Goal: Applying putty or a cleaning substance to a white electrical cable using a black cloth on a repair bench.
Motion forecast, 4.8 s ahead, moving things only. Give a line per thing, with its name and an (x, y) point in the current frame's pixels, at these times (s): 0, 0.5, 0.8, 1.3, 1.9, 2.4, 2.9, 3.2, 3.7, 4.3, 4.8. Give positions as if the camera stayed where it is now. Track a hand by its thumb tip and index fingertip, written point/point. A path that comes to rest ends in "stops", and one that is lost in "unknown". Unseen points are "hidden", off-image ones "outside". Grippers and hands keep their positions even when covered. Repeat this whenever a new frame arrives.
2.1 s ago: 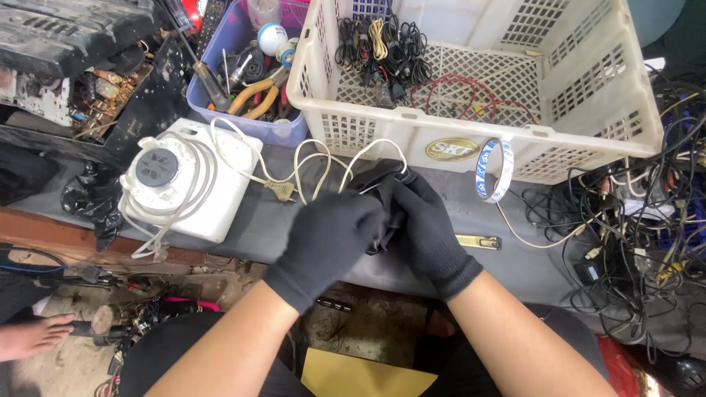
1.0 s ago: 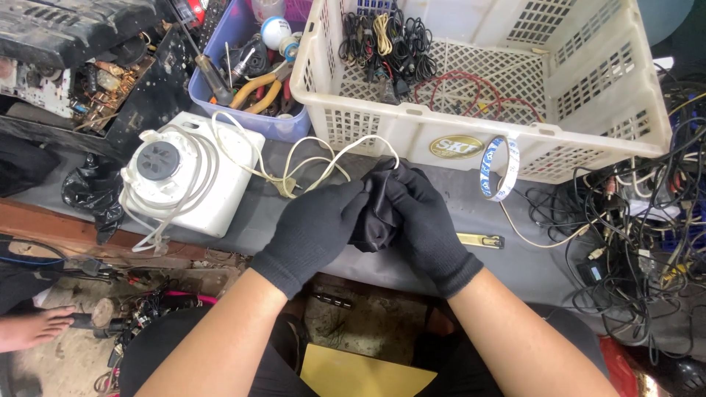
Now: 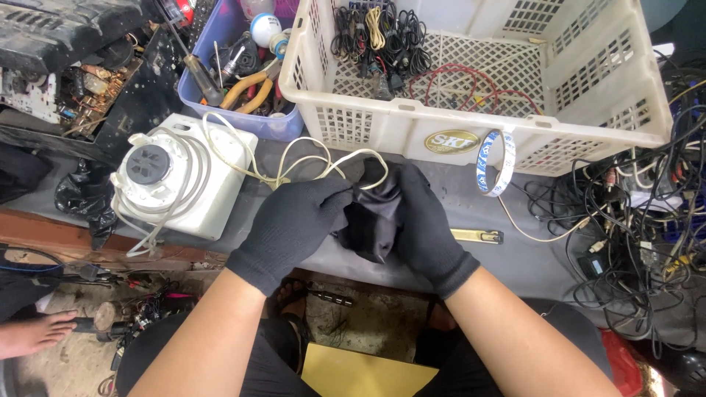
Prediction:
black cloth: (372, 215) (371, 216) (371, 215) (376, 212) (374, 212) (375, 210) (375, 200) (395, 190) (387, 189) (382, 190) (381, 196)
white power cable with plug: (321, 165) (327, 163) (325, 164) (327, 167) (329, 166) (320, 163) (318, 161) (308, 177) (311, 176) (308, 183) (309, 182)
left hand: (358, 187)/(347, 184) (334, 199)/(338, 177) (337, 201)/(330, 179) (354, 204)/(354, 193) (342, 188)/(342, 188) (366, 195)/(355, 195) (330, 180)/(328, 196) (365, 216)/(355, 208) (376, 208)/(363, 216) (398, 221)/(382, 247) (404, 237)/(384, 264)
right hand: (406, 164)/(387, 162) (381, 163)/(379, 176) (386, 165)/(376, 172) (387, 170)/(377, 172) (399, 158)/(384, 164) (377, 169)/(369, 170) (404, 154)/(378, 159) (422, 163)/(387, 154) (375, 180)/(367, 169) (381, 193)/(368, 189) (397, 175)/(374, 187)

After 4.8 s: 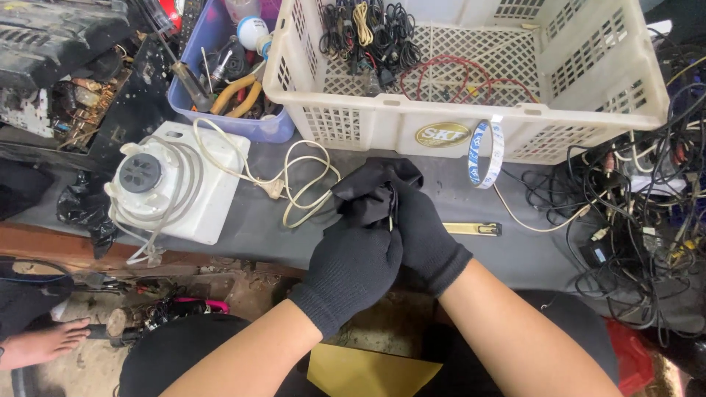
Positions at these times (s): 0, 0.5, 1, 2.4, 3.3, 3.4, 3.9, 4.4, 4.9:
black cloth: (373, 193) (376, 198) (379, 184) (382, 179) (388, 182) (386, 183) (389, 193) (386, 190) (388, 181)
white power cable with plug: (300, 183) (319, 180) (333, 178) (328, 177) (316, 170) (320, 176) (342, 184) (335, 185) (342, 184)
left hand: (397, 234)/(379, 262) (409, 265)/(380, 284) (389, 274)/(352, 291) (266, 170)/(262, 158) (395, 218)/(375, 229) (392, 223)/(374, 234) (345, 266)/(326, 274) (299, 177)/(290, 164) (396, 215)/(371, 223)
right hand: (389, 172)/(366, 185) (386, 175)/(364, 180) (389, 186)/(392, 173) (380, 184)/(386, 163) (376, 214)/(389, 198) (381, 213)/(393, 196) (402, 195)/(414, 177) (391, 189)/(401, 170) (384, 197)/(395, 175)

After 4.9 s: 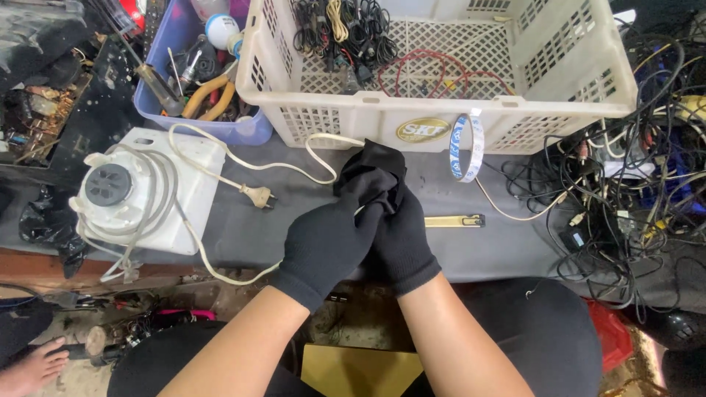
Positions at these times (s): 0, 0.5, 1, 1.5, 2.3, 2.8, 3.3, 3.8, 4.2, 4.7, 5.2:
black cloth: (373, 176) (379, 183) (376, 182) (377, 184) (377, 183) (378, 185) (369, 172) (367, 186) (360, 197) (361, 195) (369, 191)
white power cable with plug: (325, 182) (335, 179) (340, 179) (344, 180) (341, 182) (340, 193) (330, 163) (335, 168) (346, 153) (342, 229) (324, 144)
left hand: (383, 211)/(357, 220) (372, 250)/(371, 238) (355, 243)/(297, 276) (282, 262)/(307, 252) (379, 205)/(345, 235) (348, 233)/(308, 270) (375, 211)/(366, 219) (387, 228)/(354, 260) (374, 275)/(338, 290) (313, 267)/(286, 292) (357, 214)/(361, 224)
right hand: (369, 193)/(379, 170) (386, 187)/(395, 161) (397, 186)/(396, 168) (398, 192)/(396, 171) (373, 195)/(395, 165) (387, 169)/(385, 162) (387, 150)/(375, 147) (385, 161)/(367, 162) (391, 152)/(367, 161) (390, 142)/(383, 157) (383, 153)/(374, 164)

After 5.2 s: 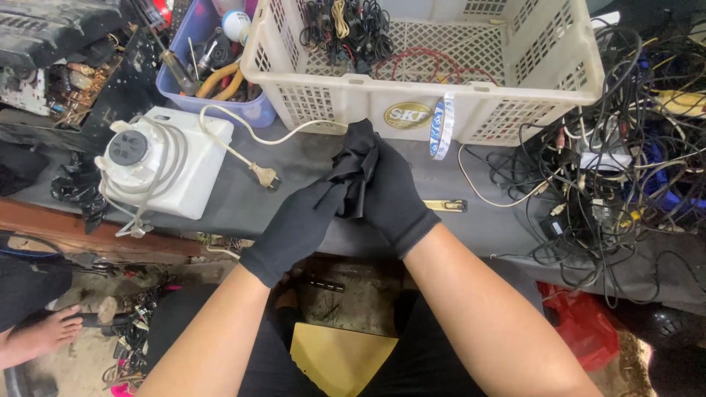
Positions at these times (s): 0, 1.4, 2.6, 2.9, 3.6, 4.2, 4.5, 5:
black cloth: (354, 168) (367, 160) (478, 197) (482, 244) (466, 211) (484, 186) (490, 175) (538, 166)
white power cable with plug: (314, 122) (319, 108) (438, 145) (416, 199) (454, 215) (442, 189) (426, 169) (439, 173)
left hand: (340, 184)/(346, 197) (366, 196)/(354, 199) (388, 206)/(382, 220) (401, 236)/(374, 240) (435, 233)/(405, 256) (372, 200)/(335, 226) (346, 174)/(314, 196) (353, 176)/(328, 204)
right hand: (368, 134)/(359, 143) (393, 127)/(380, 124) (535, 163)/(486, 142) (506, 206)/(507, 224) (472, 213)/(475, 170) (469, 194)/(473, 155) (468, 192)/(473, 156) (493, 194)/(500, 161)

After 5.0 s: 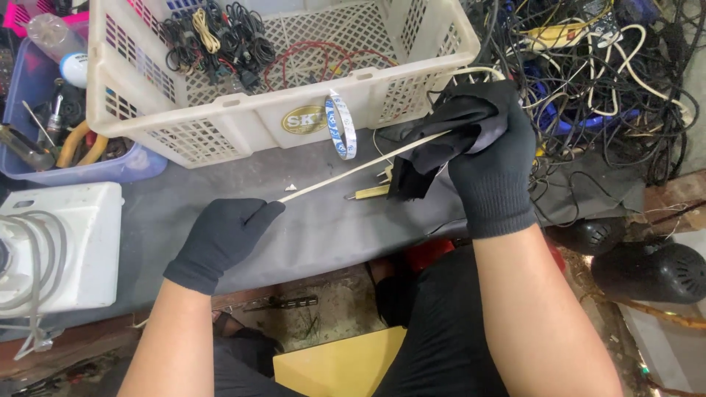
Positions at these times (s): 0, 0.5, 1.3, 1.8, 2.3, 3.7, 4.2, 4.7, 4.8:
black cloth: (447, 135) (438, 136) (390, 148) (418, 145) (432, 141) (405, 155) (383, 169) stops
white power cable with plug: (359, 169) (336, 177) (261, 187) (255, 188) (244, 194) (215, 230) (246, 214) stops
left hand: (274, 198)/(257, 235) (256, 183)/(247, 193) (357, 204)/(340, 232) (340, 211)/(317, 244) (313, 215)/(287, 249) (316, 209)/(279, 167) (382, 209)/(381, 203) (365, 209)/(344, 235) (364, 210)/(343, 236)
right hand: (415, 173)/(413, 138) (416, 172)/(416, 139) (361, 191)/(366, 163) (398, 165)/(401, 143) (417, 155)/(419, 138) (405, 161)/(405, 152) (395, 171)/(393, 165) (396, 151)/(393, 149) (399, 147)/(395, 147)

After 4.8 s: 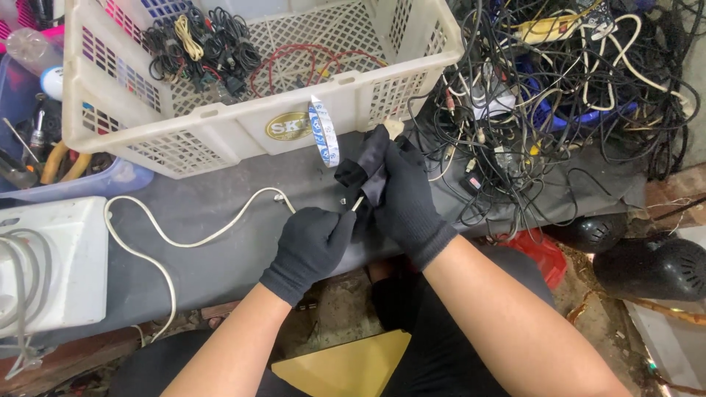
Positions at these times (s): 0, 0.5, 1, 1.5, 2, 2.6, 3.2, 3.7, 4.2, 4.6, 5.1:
black cloth: (365, 169) (366, 170) (370, 169) (392, 173) (365, 174) (384, 174) (368, 173) (366, 187) (393, 167) (375, 196) (365, 200)
left hand: (351, 215)/(331, 242) (356, 211)/(340, 228) (357, 206)/(346, 216) (345, 196)/(347, 199) (364, 211)/(366, 195) (351, 187)/(350, 198) (348, 193)/(352, 192) (358, 205)/(363, 210) (354, 196)/(354, 189) (347, 182)/(347, 177) (351, 193)/(347, 199)
right hand: (385, 149)/(382, 148) (397, 131)/(385, 140) (360, 154)/(366, 145) (401, 130)/(402, 124) (367, 151)/(373, 134) (392, 136)/(396, 120) (353, 170)/(363, 130) (351, 148)/(357, 157) (405, 110)/(399, 121) (355, 175)/(358, 164) (352, 186)/(348, 173)

